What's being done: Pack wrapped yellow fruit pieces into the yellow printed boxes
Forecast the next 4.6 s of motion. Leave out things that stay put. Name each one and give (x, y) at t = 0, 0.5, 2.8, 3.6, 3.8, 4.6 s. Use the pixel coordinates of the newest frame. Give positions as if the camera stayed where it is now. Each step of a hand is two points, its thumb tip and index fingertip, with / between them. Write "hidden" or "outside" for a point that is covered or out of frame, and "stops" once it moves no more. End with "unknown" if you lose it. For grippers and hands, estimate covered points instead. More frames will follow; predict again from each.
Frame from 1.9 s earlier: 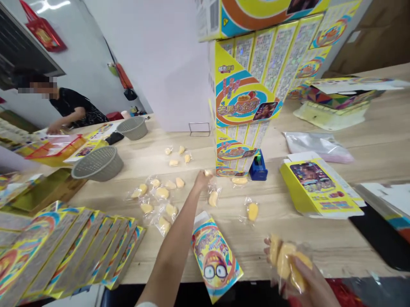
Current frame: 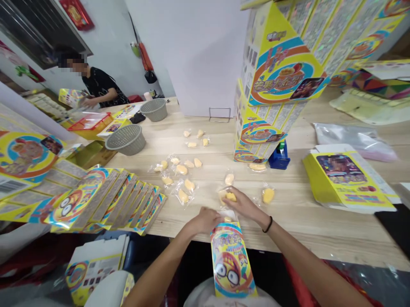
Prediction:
yellow printed box: (231, 258) (232, 262) hidden (234, 265) (235, 265) (241, 266)
bunch of wrapped yellow fruit pieces: (228, 198) (230, 214) hidden (225, 224) (224, 219) hidden
left hand: (223, 218)/(218, 226) (218, 219)/(218, 209) unknown
right hand: (224, 201)/(225, 200) (227, 217)/(227, 217) (274, 204)/(267, 199) (228, 225)/(231, 230) (227, 221)/(228, 224) (253, 232)/(250, 228)

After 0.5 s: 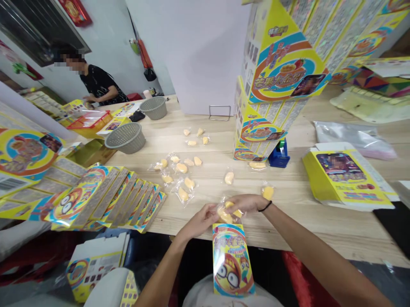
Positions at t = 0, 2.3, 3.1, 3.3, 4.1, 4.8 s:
yellow printed box: (231, 258) hidden (233, 261) (234, 262) (240, 262) (242, 270)
bunch of wrapped yellow fruit pieces: (229, 211) hidden (225, 221) (223, 216) hidden hidden
right hand: (227, 214)/(227, 215) (274, 201)/(267, 196) (228, 222)/(231, 227) (227, 219)/(228, 221) (252, 229)/(250, 225) (250, 225)/(248, 212)

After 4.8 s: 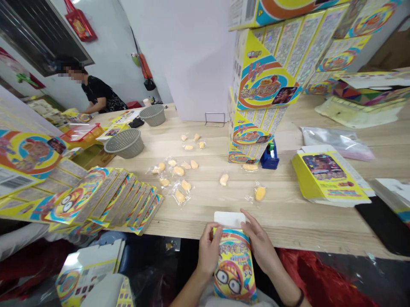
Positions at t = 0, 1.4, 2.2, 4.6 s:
yellow printed box: (233, 260) (236, 254) (227, 237) hidden
left hand: (220, 224)/(219, 226) (227, 227)/(225, 228) (230, 211)/(225, 206) (239, 219)/(223, 202)
right hand: (241, 221)/(241, 210) (280, 156)/(276, 157) (256, 201)/(244, 187) unknown

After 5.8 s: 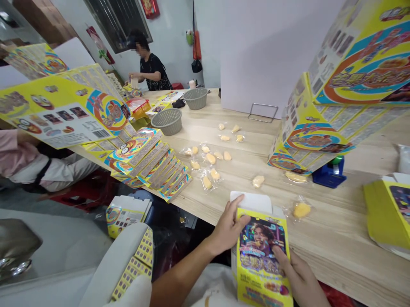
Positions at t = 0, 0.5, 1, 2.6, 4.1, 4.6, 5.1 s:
yellow printed box: (263, 254) (266, 262) (277, 272) (264, 230) hidden hidden hidden
wrapped yellow fruit piece: (207, 182) (207, 182) (207, 182) (207, 182) (212, 180) (245, 185) (245, 185)
cluster of wrapped yellow fruit pieces: (208, 156) (208, 156) (208, 156) (208, 156) (218, 152) (248, 161) (254, 155)
left hand: (249, 217)/(240, 195) (257, 217)/(256, 216) (273, 226)/(271, 223) (257, 199)/(252, 198) (213, 148)/(207, 145) (238, 154)/(237, 154) (257, 137)/(256, 140)
right hand: (273, 245)/(262, 238) (289, 225)/(281, 226) (299, 227)/(299, 234) (344, 173)/(336, 179) unknown

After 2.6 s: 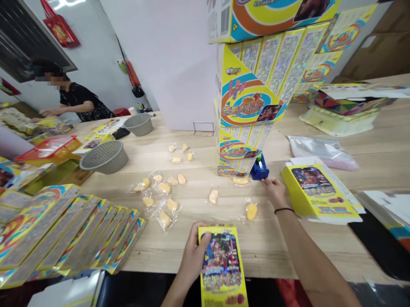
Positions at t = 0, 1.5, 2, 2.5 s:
wrapped yellow fruit piece: (165, 219) (164, 223) (192, 222) (192, 222)
cluster of wrapped yellow fruit pieces: (160, 185) (171, 181) (201, 182) (201, 177)
left hand: (208, 231)/(206, 228) (163, 179)/(157, 178) (189, 178)/(189, 178) (198, 161)/(198, 163)

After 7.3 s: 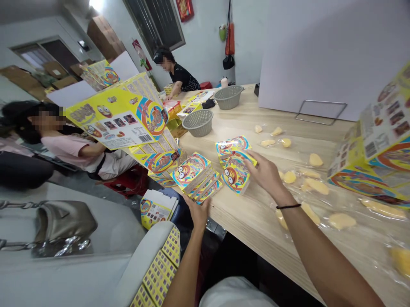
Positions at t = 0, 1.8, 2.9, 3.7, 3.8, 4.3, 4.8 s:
wrapped yellow fruit piece: (342, 221) (342, 221) (342, 221) (342, 221) (342, 221) (349, 211) outside
wrapped yellow fruit piece: hidden hidden (332, 219) (332, 219) (332, 219) (326, 204) (387, 215)
stack of yellow printed boxes: (233, 147) (237, 147) (216, 192) stops
small stack of yellow printed boxes: (236, 171) (227, 204) stops
left hand: (208, 196)/(184, 191) (227, 147)/(222, 151) (254, 226)/(255, 218) (342, 282)/(346, 264) (310, 258)/(315, 258) (320, 210)/(326, 206) (361, 200)/(363, 221)
right hand: (245, 160)/(243, 150) (250, 139)/(245, 145) outside outside/(369, 288) (356, 289)/(350, 268) (355, 216)/(349, 212) (404, 218)/(382, 218)

